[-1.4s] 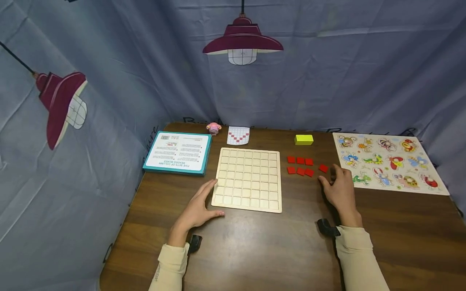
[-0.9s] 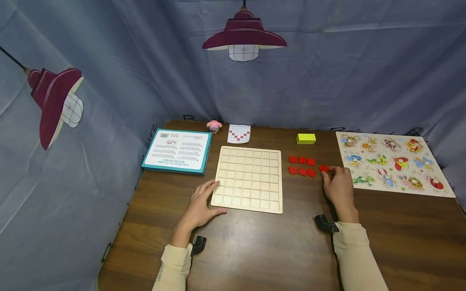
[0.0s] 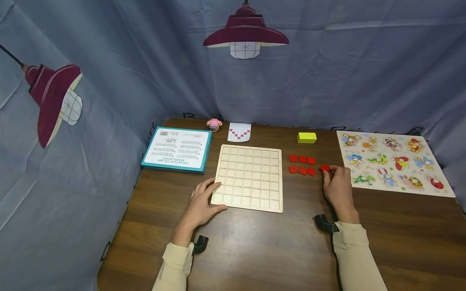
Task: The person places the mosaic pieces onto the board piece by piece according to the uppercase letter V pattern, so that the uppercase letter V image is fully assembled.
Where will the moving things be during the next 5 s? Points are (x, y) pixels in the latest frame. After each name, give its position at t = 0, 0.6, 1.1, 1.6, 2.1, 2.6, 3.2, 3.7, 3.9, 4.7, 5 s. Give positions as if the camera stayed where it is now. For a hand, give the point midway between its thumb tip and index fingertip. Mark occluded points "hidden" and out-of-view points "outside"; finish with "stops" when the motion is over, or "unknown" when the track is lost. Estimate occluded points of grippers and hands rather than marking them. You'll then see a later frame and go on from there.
red square tile: (325, 168) (280, 177) (251, 190) (247, 191) stops
red square tile: (311, 172) (311, 172) (311, 172) (311, 172) (311, 172) (311, 172) (311, 172) (312, 172) (312, 172) (291, 171) (265, 177)
right hand: (333, 170) (289, 179) (259, 191) (253, 192) (253, 192) (280, 181) (320, 172) (320, 173) (321, 174) (299, 174) (272, 179)

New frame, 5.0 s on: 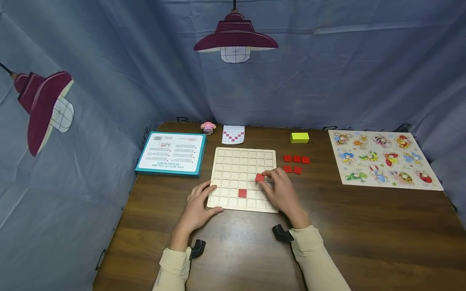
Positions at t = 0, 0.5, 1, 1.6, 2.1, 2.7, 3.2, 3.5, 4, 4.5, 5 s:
red square tile: (260, 178) (237, 184) stops
red square tile: (297, 171) (297, 171) (297, 171) (297, 171) (297, 171) (298, 170) (285, 167) (261, 169) (230, 174) stops
right hand: (266, 180) (242, 186) (240, 185) (275, 171) (306, 171) (305, 173) (293, 170) (268, 172) (236, 175) (233, 176) (231, 176)

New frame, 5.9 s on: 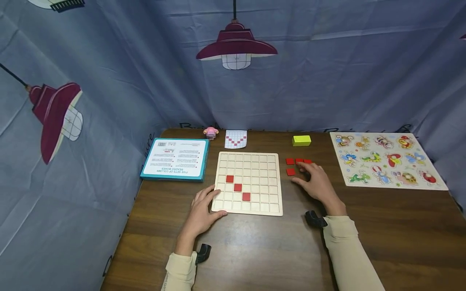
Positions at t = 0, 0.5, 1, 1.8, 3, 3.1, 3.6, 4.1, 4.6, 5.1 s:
red square tile: (291, 172) (291, 172) (290, 173) (251, 166) (222, 170) stops
right hand: (300, 171) (299, 171) (299, 174) (258, 168) (228, 170) (228, 170) (228, 170) (246, 167) (313, 161) (315, 165)

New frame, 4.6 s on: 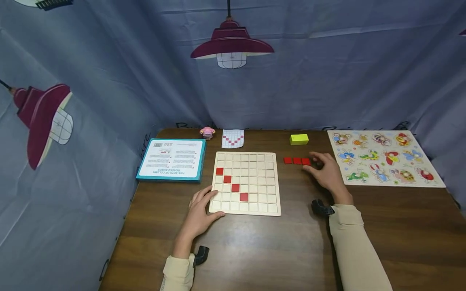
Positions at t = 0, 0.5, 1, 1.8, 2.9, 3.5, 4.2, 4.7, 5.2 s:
red square tile: (306, 162) (305, 162) (302, 169) (254, 188) stops
right hand: (311, 160) (313, 164) (311, 172) (261, 190) (260, 191) (260, 190) (295, 170) (304, 162) (304, 162)

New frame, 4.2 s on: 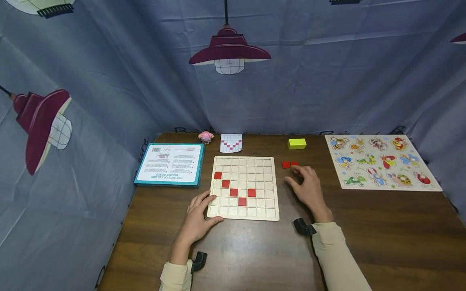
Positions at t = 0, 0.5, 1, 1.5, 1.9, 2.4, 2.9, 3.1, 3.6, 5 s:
red square tile: (295, 163) (295, 163) (295, 165) (296, 165) (288, 172) (261, 184) stops
right hand: (293, 173) (302, 165) (302, 165) (304, 167) (296, 174) (269, 185) (266, 185) (266, 185) (276, 180) (292, 168)

